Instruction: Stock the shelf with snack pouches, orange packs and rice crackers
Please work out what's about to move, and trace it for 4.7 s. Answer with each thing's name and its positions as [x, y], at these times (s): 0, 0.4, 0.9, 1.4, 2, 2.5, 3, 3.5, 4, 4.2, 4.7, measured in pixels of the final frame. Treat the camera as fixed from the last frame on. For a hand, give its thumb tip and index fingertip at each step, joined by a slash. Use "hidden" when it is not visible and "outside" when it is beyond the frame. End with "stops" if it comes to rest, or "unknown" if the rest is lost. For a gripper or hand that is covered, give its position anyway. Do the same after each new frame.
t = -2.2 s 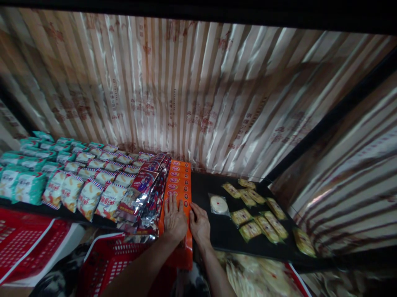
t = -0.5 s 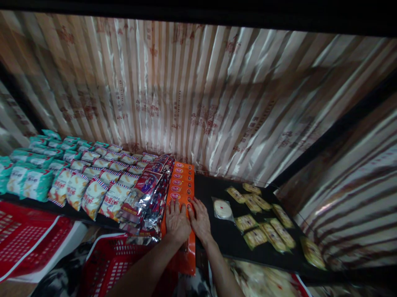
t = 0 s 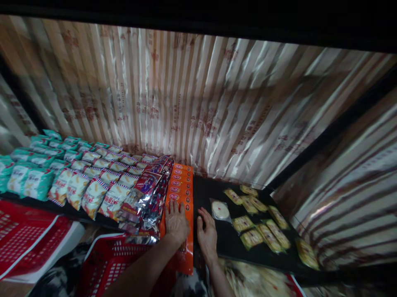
left hand: [185, 217]/[181, 203] [192, 224]/[189, 212] [194, 262]/[198, 251] outside outside outside outside outside outside outside outside
right hand: [200, 217]/[197, 212] [200, 230]/[198, 222] [198, 261]/[196, 246] outside/[201, 280] outside outside outside outside outside outside outside

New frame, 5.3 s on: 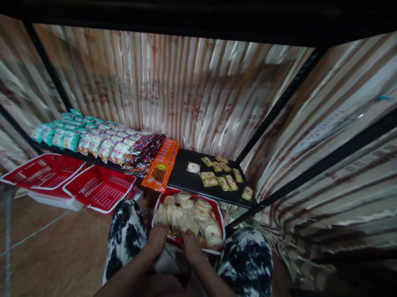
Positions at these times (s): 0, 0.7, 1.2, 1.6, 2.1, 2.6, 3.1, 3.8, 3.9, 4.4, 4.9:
left hand: [164, 232]/[167, 232] [166, 235]/[169, 234] [172, 230]/[175, 232] [172, 225]/[176, 224] [166, 229]/[174, 223] [161, 198]/[169, 193] [163, 166]/[164, 160] [167, 165]/[166, 159] stops
right hand: [186, 240]/[180, 237] [187, 243]/[181, 236] [186, 243]/[181, 237] [185, 242]/[180, 239] [186, 241]/[181, 237] [185, 223]/[182, 225] [188, 163]/[185, 163] [181, 158]/[182, 159] [181, 158]/[181, 159] [180, 159]/[181, 160] [182, 156]/[182, 157]

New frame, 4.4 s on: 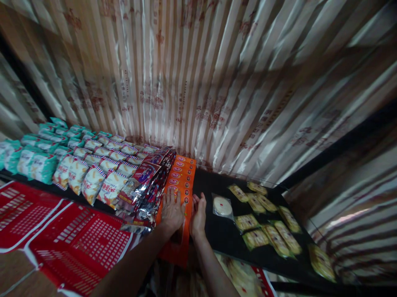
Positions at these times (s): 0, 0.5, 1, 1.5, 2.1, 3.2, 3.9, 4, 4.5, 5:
left hand: [183, 203]/[178, 192] [183, 204]/[179, 192] [183, 203]/[179, 192] [183, 203]/[179, 192] [182, 203]/[179, 191] [182, 212]/[179, 198] [183, 209]/[184, 196] [183, 208]/[184, 196] [185, 208]/[184, 195] [186, 206]/[187, 192]
right hand: [204, 200]/[202, 194] [206, 193]/[203, 189] [203, 176]/[201, 174] [207, 183]/[204, 179] [204, 205]/[201, 198] [200, 206]/[198, 197] [201, 198]/[199, 192] [201, 197]/[199, 191] [197, 197]/[197, 191] [196, 199]/[195, 192]

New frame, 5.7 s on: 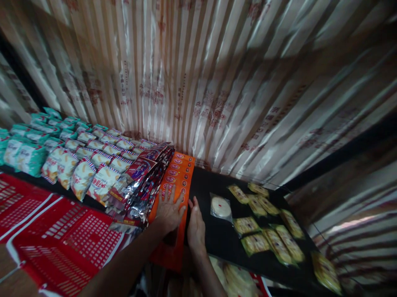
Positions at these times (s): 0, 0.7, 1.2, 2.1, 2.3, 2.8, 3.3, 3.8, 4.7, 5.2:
left hand: [184, 206]/[184, 191] [185, 207]/[185, 194] [182, 204]/[180, 190] [181, 202]/[174, 188] [182, 202]/[176, 191] [181, 203]/[177, 193] [180, 202]/[178, 190] [180, 201]/[178, 190] [204, 290]/[207, 265] [204, 270]/[209, 265]
right hand: [196, 207]/[194, 199] [194, 208]/[190, 199] [189, 209]/[186, 199] [172, 183]/[168, 176] [168, 181]/[163, 177] [169, 179]/[166, 173] [188, 194]/[183, 190] [232, 271]/[224, 258] [228, 295]/[221, 279] [220, 277]/[213, 266]

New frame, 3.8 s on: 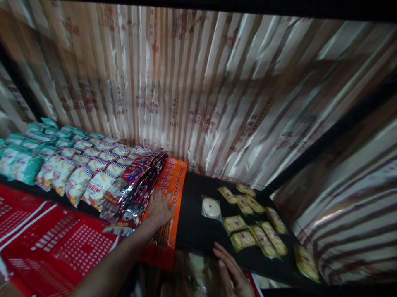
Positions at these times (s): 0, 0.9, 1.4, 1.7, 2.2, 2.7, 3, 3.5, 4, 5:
round wrapped rice cracker with red label: hidden hidden hidden hidden [221, 288] [223, 250] [217, 229] [209, 198] [199, 175] [194, 172]
left hand: [173, 203]/[171, 193] [197, 289]/[200, 265] [197, 269]/[202, 265] [203, 281]/[206, 269] [210, 278]/[215, 276] [216, 252]/[208, 244] [213, 226]/[207, 223] [203, 192]/[204, 188] [198, 191]/[196, 178] [198, 187]/[196, 175]
right hand: [219, 264]/[213, 253] [219, 291]/[212, 277] [212, 276]/[206, 266] [218, 284]/[212, 274] [231, 286]/[228, 274] [235, 247]/[232, 246] [226, 234]/[225, 231] [215, 196]/[215, 196] [204, 176]/[204, 177] [200, 175]/[201, 173]

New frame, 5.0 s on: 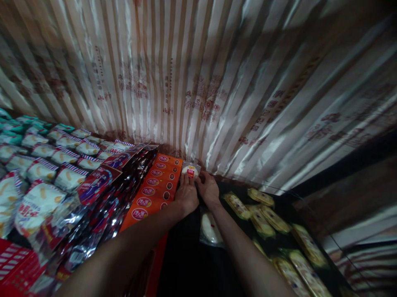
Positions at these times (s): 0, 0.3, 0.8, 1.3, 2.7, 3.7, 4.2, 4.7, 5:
round wrapped rice cracker with red label: [210, 229] [210, 229] [215, 243] [211, 223] [194, 190] [189, 178] [189, 181] [187, 187] [187, 187]
left hand: [195, 195]/[192, 178] [207, 214]/[214, 207] [212, 258]/[223, 243] [201, 222]/[204, 212] [187, 207]/[191, 191] [189, 203]/[190, 186] [191, 206]/[193, 188] outside outside
right hand: [197, 177]/[199, 174] [215, 192]/[209, 184] [239, 236]/[229, 224] [228, 232]/[221, 224] [200, 189]/[198, 192] [195, 181]/[198, 182] [199, 186]/[201, 184] outside/[218, 294] outside

